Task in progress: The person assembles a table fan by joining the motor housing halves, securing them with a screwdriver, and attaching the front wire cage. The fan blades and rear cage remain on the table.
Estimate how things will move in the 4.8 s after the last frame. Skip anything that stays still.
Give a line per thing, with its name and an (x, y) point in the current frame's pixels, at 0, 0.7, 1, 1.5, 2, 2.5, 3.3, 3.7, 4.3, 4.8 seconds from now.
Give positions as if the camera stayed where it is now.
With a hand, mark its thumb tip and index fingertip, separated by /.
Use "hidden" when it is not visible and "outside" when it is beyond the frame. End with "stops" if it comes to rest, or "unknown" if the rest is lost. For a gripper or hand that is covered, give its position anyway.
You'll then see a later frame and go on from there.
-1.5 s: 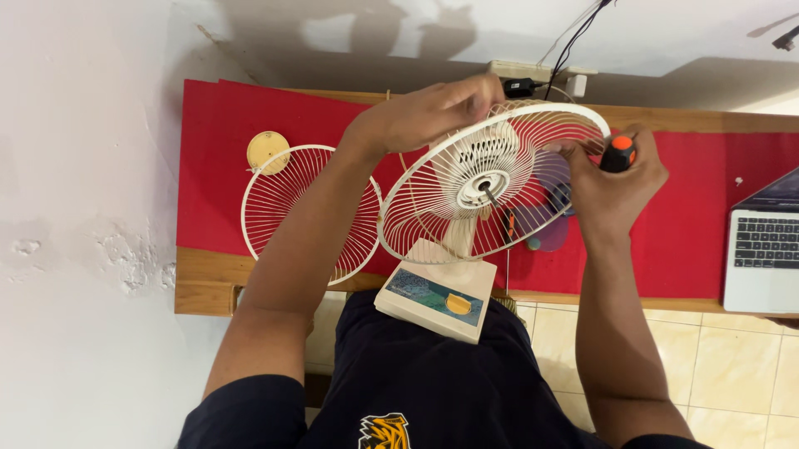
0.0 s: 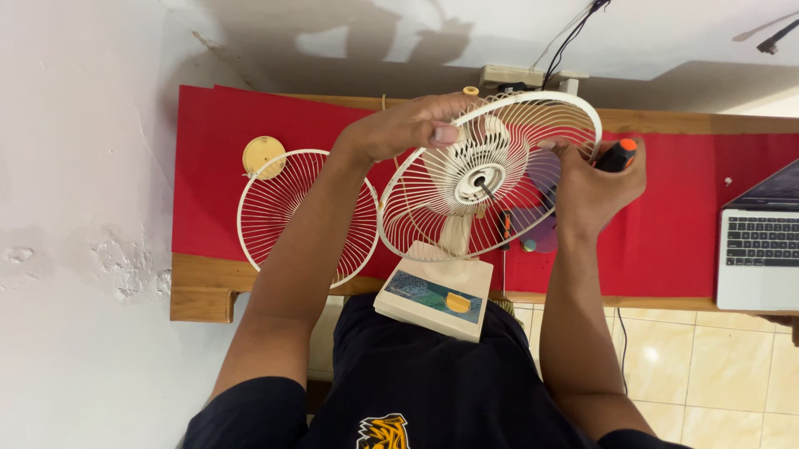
black and orange screwdriver: (612, 158) (646, 238) (589, 240) (585, 220) (571, 226) (503, 261) (517, 250) (519, 247) (512, 251) (526, 237)
left hand: (456, 133)/(491, 112) (419, 122)/(479, 108) (449, 120)/(479, 108) (450, 119)/(476, 102) (443, 121)/(472, 98) (439, 123)/(486, 112) (440, 124)/(479, 113) (423, 120)/(480, 123) (436, 120)/(459, 99) (439, 110)/(469, 110)
right hand: (555, 135)/(595, 156) (643, 217)/(679, 220) (618, 238)/(632, 203) (596, 230)/(624, 206) (574, 243)/(602, 220) (489, 286)/(500, 279) (517, 271)/(516, 259) (514, 263)/(513, 256) (491, 253)/(500, 255) (502, 229)/(510, 231)

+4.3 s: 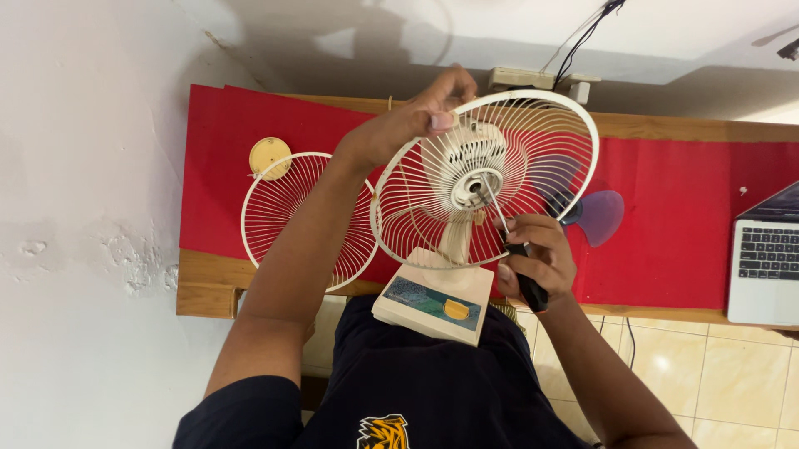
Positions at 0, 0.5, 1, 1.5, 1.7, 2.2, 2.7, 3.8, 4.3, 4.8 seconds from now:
black and orange screwdriver: (518, 256) (532, 242) (548, 221) (517, 259) (512, 261) (619, 196) (605, 153) (598, 157) (599, 144) (569, 148)
left hand: (445, 123)/(469, 104) (448, 114)/(478, 115) (438, 106)/(471, 118) (440, 122)/(476, 120) (441, 124)/(482, 122) (439, 125)/(465, 101) (412, 107)/(459, 102) (441, 102)/(467, 114) (436, 93)/(470, 110) (478, 117)/(491, 90)
right hand: (497, 258)/(506, 260) (508, 233)/(516, 236) (528, 203)/(530, 212) (501, 260)/(505, 261) (497, 273)/(503, 274) (540, 201)/(611, 189) (545, 131)/(595, 139) (539, 131)/(584, 153) (542, 128)/(585, 147) (517, 153)/(531, 136)

